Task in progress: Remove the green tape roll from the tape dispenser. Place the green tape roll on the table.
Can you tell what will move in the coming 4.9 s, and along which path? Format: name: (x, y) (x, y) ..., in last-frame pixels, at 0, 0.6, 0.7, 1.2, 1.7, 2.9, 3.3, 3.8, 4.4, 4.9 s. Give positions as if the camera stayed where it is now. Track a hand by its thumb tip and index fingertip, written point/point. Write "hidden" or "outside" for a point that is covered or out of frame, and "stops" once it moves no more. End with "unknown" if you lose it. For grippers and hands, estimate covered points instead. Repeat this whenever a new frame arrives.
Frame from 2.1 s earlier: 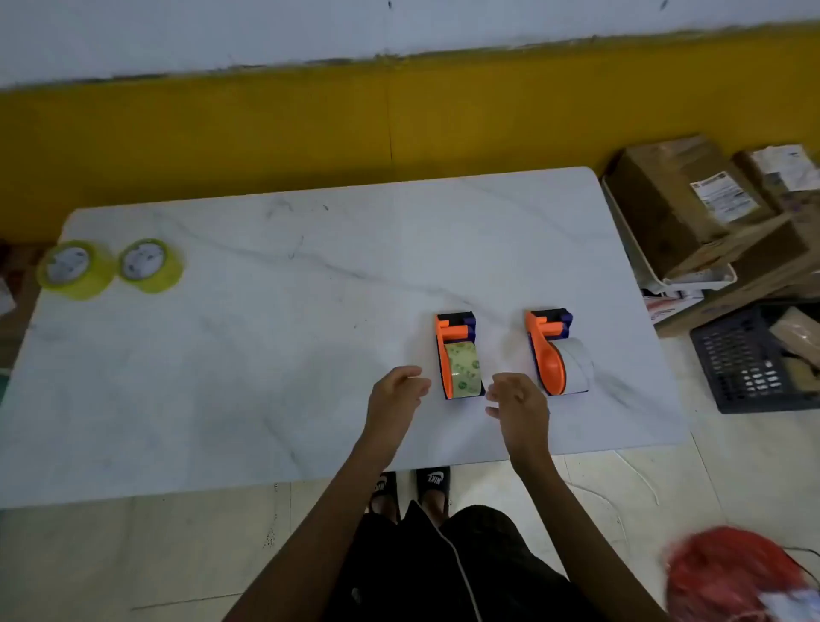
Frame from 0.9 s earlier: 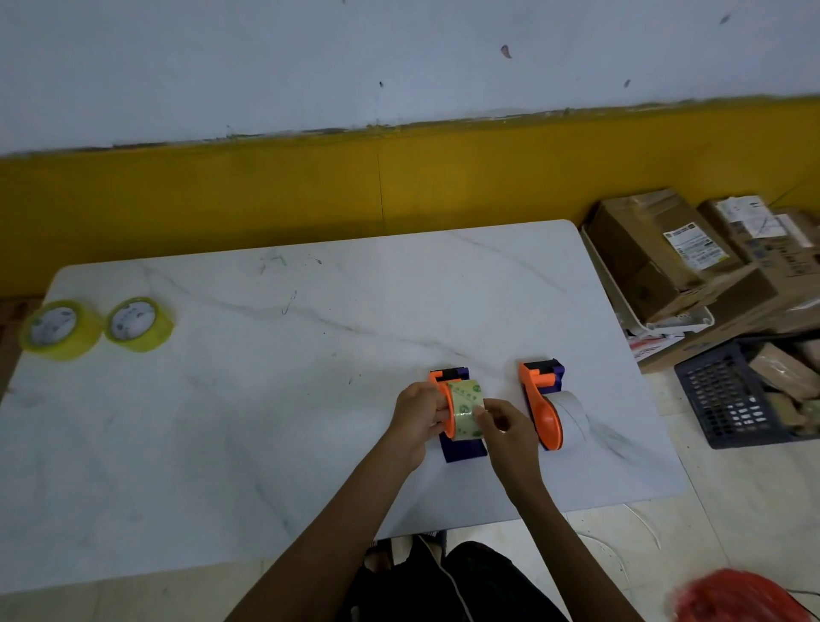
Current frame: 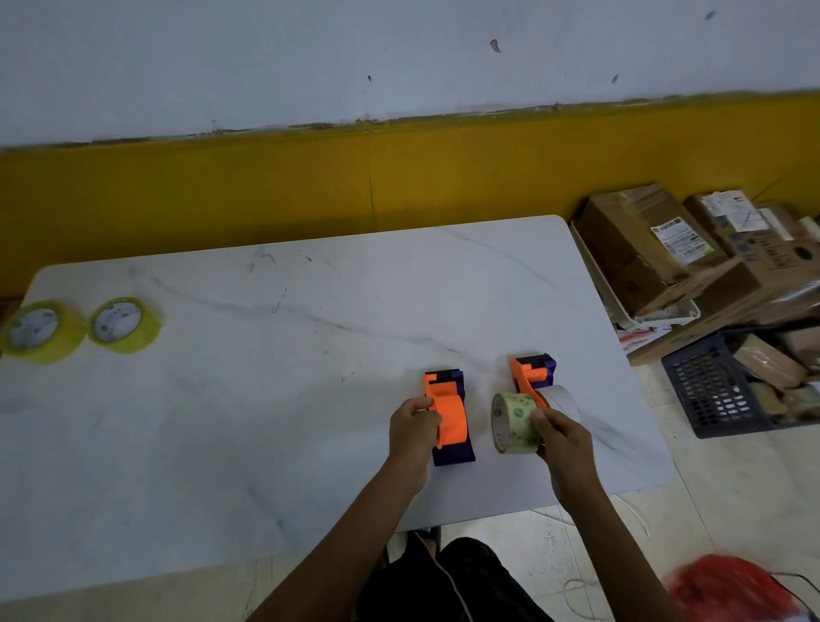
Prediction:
green patterned tape roll: (515, 423) (508, 420) (504, 414) (405, 375) (214, 390) (168, 314) (174, 300) (198, 312) stops
left hand: (436, 423)/(437, 403) (438, 437)/(431, 418) (452, 416)/(457, 408) (388, 375)/(395, 372) (181, 397)/(183, 387) (144, 304)/(148, 300) (171, 305)/(166, 311) (194, 339)/(194, 332) (132, 321)/(136, 318) (134, 334)/(130, 342)
right hand: (535, 414)/(522, 416) (525, 410)/(515, 410) (519, 405)/(510, 407) (414, 367)/(409, 373) (203, 383)/(197, 390) (159, 296)/(152, 300) (201, 307)/(207, 307) (234, 310)/(228, 314) (227, 301)/(214, 308) (225, 310)/(216, 316)

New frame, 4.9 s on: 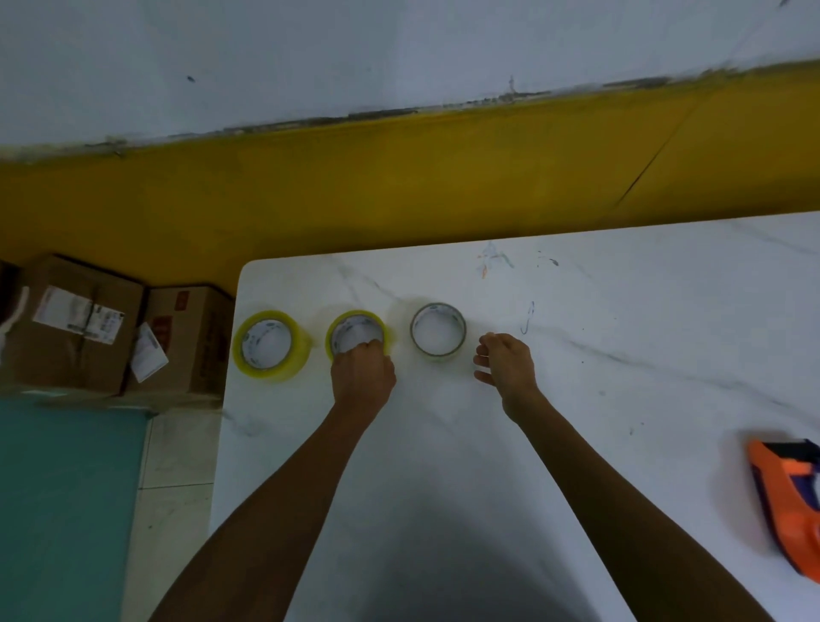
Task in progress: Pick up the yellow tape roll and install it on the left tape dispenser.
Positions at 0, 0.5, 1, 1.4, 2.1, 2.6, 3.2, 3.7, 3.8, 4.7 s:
yellow tape roll: (357, 336) (357, 324) (403, 356) (441, 376) (673, 455) (770, 481) outside outside outside outside
orange and blue tape dispenser: (789, 503) (789, 503) (789, 503) (789, 503) (789, 503) (789, 503) (789, 503) (789, 503) (789, 503) outside
left hand: (382, 360)/(376, 368) (368, 332)/(358, 334) (398, 354)/(407, 372) (439, 372)/(446, 384) (719, 459)/(727, 470) outside outside outside outside outside
right hand: (490, 337)/(478, 344) (478, 327)/(465, 329) (420, 356)/(413, 360) (465, 375)/(453, 378) (732, 453)/(719, 462) outside/(814, 486) outside outside outside outside

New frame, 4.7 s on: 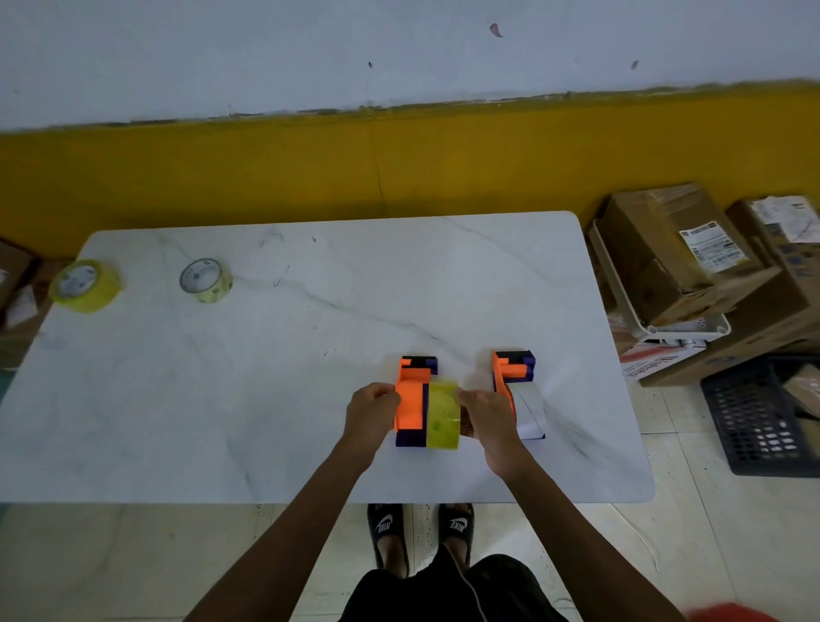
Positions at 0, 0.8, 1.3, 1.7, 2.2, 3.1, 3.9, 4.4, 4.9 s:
yellow tape roll: (443, 414) (423, 407) (411, 413) (410, 417) (408, 415) (413, 402) (397, 409) (391, 410) (380, 394)
orange and blue tape dispenser: (415, 401) (417, 399) (417, 400) (418, 401) (414, 401) (411, 391) (403, 397) (400, 400) (394, 383)
left hand: (394, 399)/(405, 396) (396, 392)/(408, 391) (403, 408)/(403, 397) (403, 413)/(401, 407) (403, 410)/(400, 406) (437, 414)/(397, 410) (423, 425)/(381, 399) (401, 438)/(374, 406) (395, 420)/(370, 397)
right hand: (455, 394)/(452, 406) (438, 386)/(434, 391) (425, 389)/(428, 396) (432, 382)/(429, 391) (406, 379)/(428, 386) (413, 378)/(431, 379) (421, 358)/(418, 358) (450, 345)/(439, 343) (432, 334)/(434, 340)

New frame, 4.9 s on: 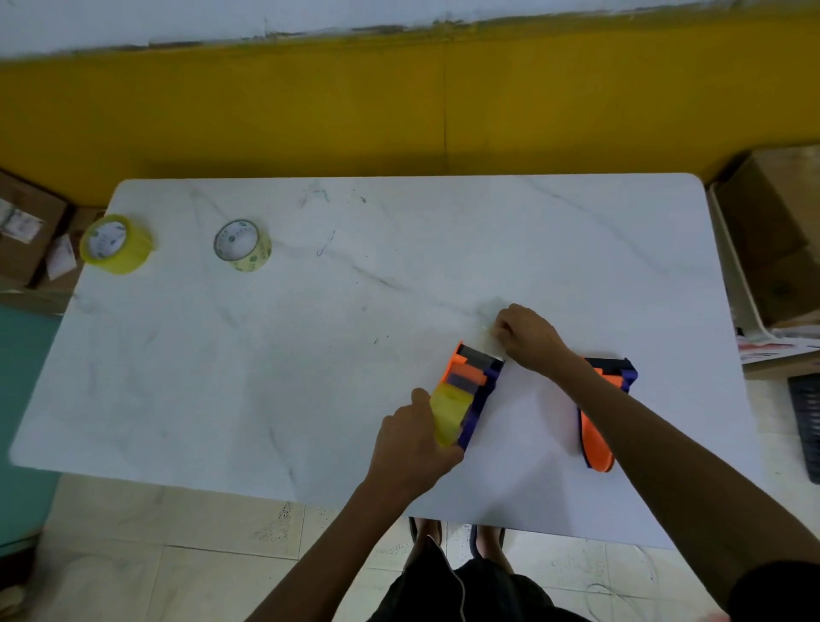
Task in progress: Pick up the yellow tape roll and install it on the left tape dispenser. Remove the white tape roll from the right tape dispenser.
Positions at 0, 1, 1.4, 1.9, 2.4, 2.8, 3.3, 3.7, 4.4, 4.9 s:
yellow tape roll: (448, 413) (467, 413) (460, 410) (462, 417) (461, 425) stops
left hand: (464, 442)/(433, 409) (498, 425)/(451, 407) (486, 432)/(445, 410) (504, 429)/(441, 400) (439, 286)/(407, 255) (426, 252)/(392, 209) (379, 273)/(349, 241) (466, 313)/(444, 283) (610, 436)/(606, 452) (620, 421)/(617, 429)
right hand: (505, 328)/(507, 336) (484, 360)/(482, 412) (504, 358)/(503, 398) (516, 348)/(513, 380) (524, 249)/(522, 250) (518, 222)/(518, 217) (485, 220)/(490, 224) (603, 291)/(598, 297) (673, 434)/(655, 441) (692, 424)/(659, 437)

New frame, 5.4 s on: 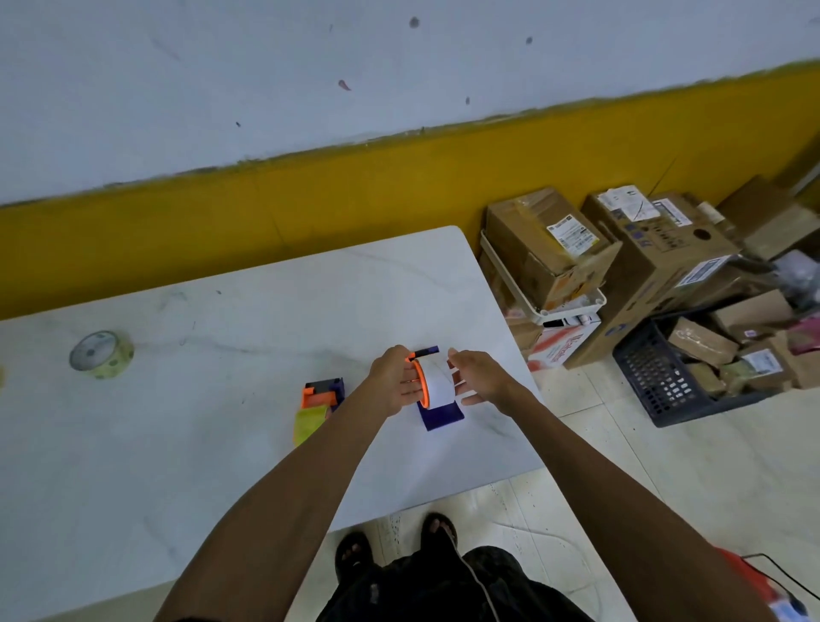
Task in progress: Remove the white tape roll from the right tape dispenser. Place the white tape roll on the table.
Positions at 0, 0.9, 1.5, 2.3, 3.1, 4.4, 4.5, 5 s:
white tape roll: (436, 380) (483, 373) (428, 351) (91, 451) outside (26, 371) stops
left hand: (414, 358)/(421, 369) (428, 405)/(432, 406) (394, 359)/(400, 364) (64, 459)/(64, 470) outside (13, 384)/(19, 376) outside/(3, 373) outside
right hand: (449, 353)/(449, 366) (499, 361)/(493, 357) (437, 342)/(437, 344) (81, 445)/(75, 454) outside (32, 364)/(33, 369) (28, 363)/(28, 369) (1, 381)/outside

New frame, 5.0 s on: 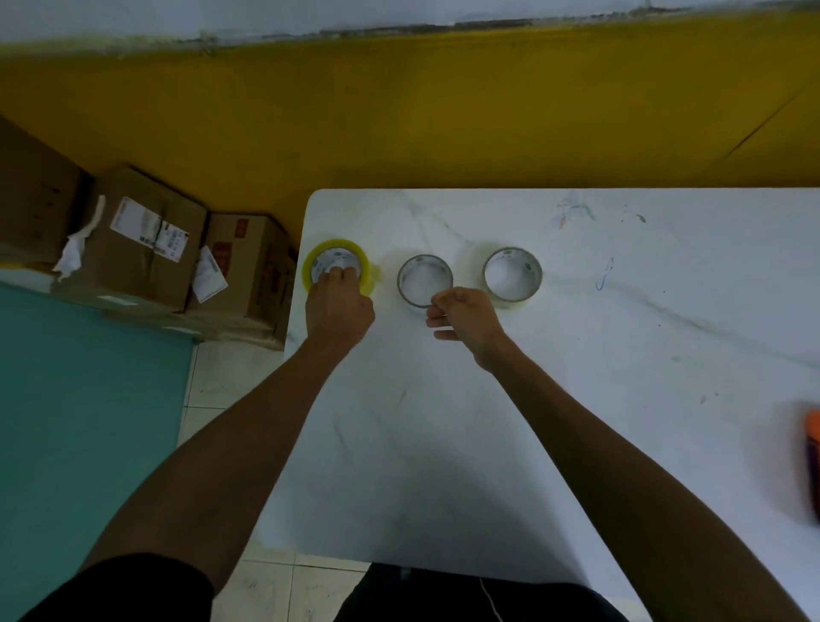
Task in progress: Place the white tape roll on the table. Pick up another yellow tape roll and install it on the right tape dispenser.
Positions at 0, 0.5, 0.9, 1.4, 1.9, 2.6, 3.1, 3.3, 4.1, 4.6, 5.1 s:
yellow tape roll: (337, 269) (339, 272) (338, 271) (352, 311) (477, 333) outside outside outside outside outside outside
left hand: (355, 301)/(347, 285) (341, 314)/(340, 315) (342, 307)/(342, 292) (331, 318)/(340, 324) (460, 349)/(470, 364) outside outside outside outside outside outside
right hand: (439, 299)/(431, 305) (382, 327)/(375, 330) (378, 321)/(372, 321) (362, 320)/(347, 313) (499, 344)/(491, 333) outside outside outside outside outside outside

